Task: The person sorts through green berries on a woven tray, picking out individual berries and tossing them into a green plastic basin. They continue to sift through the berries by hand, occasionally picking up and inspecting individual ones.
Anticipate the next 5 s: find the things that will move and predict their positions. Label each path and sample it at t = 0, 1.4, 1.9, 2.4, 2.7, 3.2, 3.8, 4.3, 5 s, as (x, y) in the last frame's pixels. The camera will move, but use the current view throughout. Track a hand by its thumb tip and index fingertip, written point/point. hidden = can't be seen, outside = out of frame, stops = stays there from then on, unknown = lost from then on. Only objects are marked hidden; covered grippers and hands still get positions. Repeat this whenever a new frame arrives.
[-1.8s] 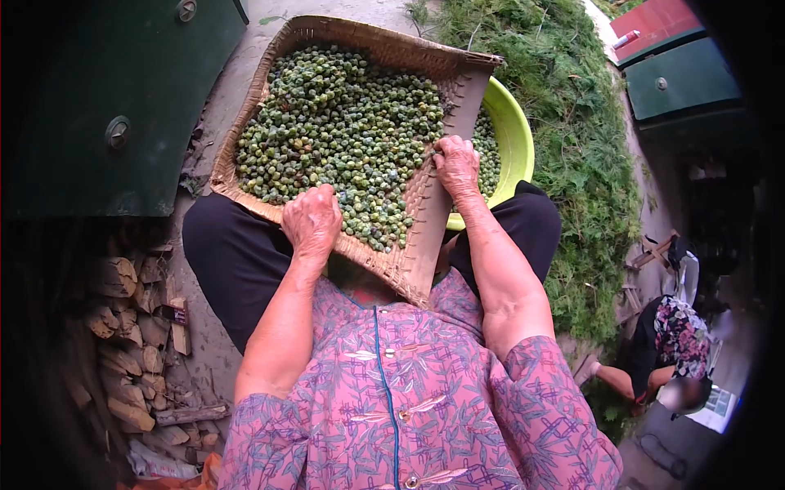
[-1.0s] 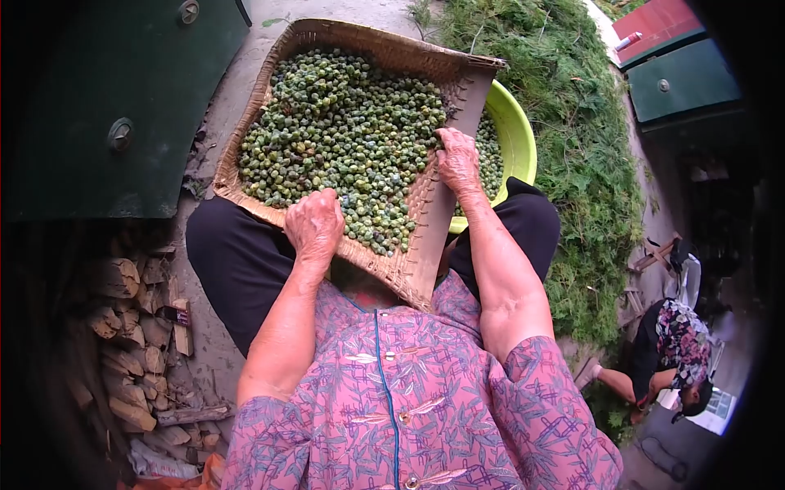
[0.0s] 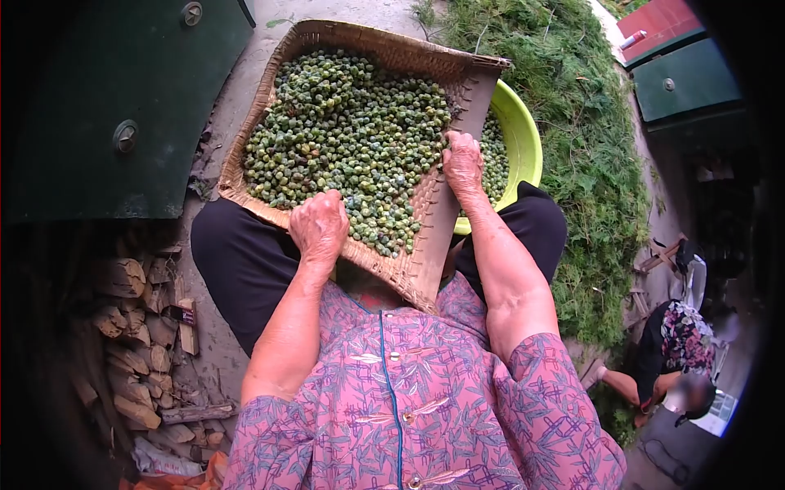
right hand: (448, 148)/(449, 139) (473, 154)/(476, 141) (439, 159)/(436, 150) (465, 158)/(464, 147) (462, 161)/(455, 150) (433, 166)/(430, 161) (442, 150)/(435, 142) (436, 153)/(432, 148) (435, 160)/(440, 152)

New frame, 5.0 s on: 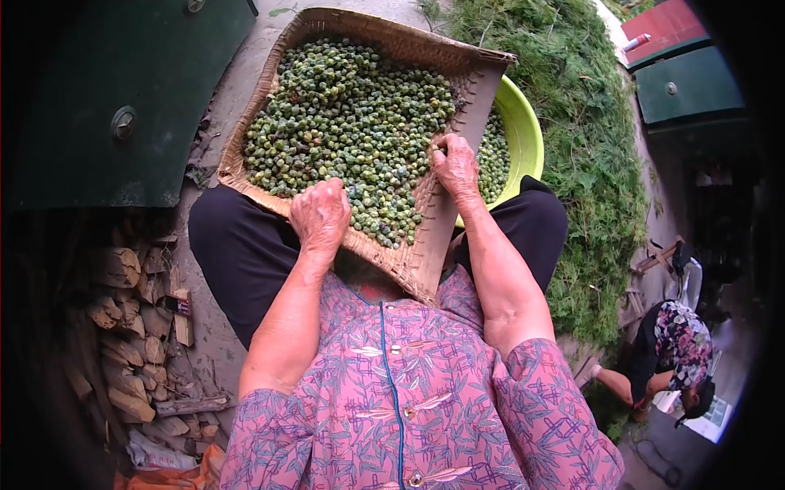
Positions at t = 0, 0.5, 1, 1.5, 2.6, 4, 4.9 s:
right hand: (439, 152)/(444, 144) (448, 144)/(444, 131) (430, 145)/(426, 139) (458, 139)/(461, 133) (421, 155)/(426, 150) (442, 165)/(446, 155) (427, 218)/(427, 207)

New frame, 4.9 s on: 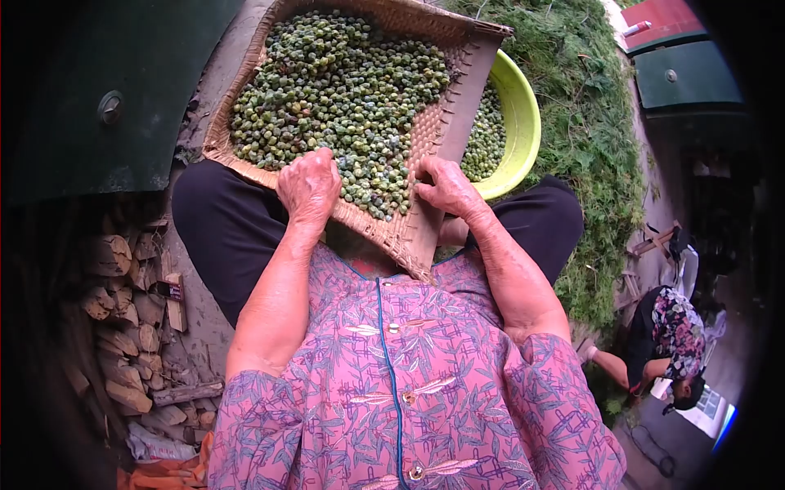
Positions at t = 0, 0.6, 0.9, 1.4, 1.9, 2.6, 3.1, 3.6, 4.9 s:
right hand: (421, 190)/(421, 178) (477, 154)/(478, 143) (430, 160)/(433, 154) (464, 147)/(468, 145) (411, 190)/(415, 183) (418, 188)/(416, 178) (454, 156)/(456, 149) (419, 175)/(419, 167) (413, 144)/(407, 132)

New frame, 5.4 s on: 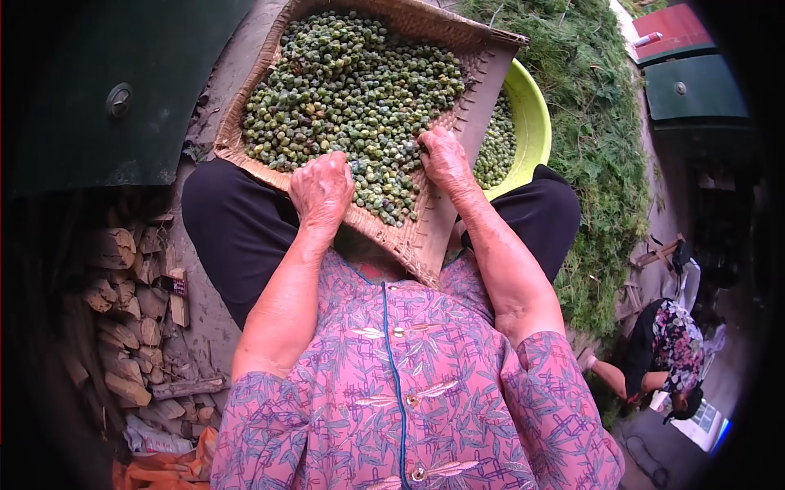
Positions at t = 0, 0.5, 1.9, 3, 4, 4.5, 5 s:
right hand: (427, 153)/(422, 143) (426, 151)/(427, 144) (419, 161)/(423, 149) (419, 160)/(425, 153) (487, 134)/(490, 115) (454, 147)/(454, 136) (424, 189)/(409, 175)

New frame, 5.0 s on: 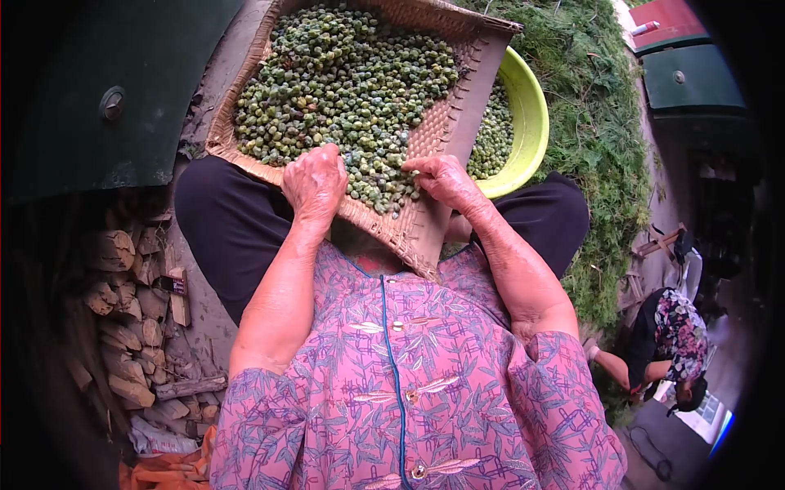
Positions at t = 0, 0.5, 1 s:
right hand: (419, 179)/(404, 165) (441, 143)/(438, 135) (419, 138)/(417, 128)

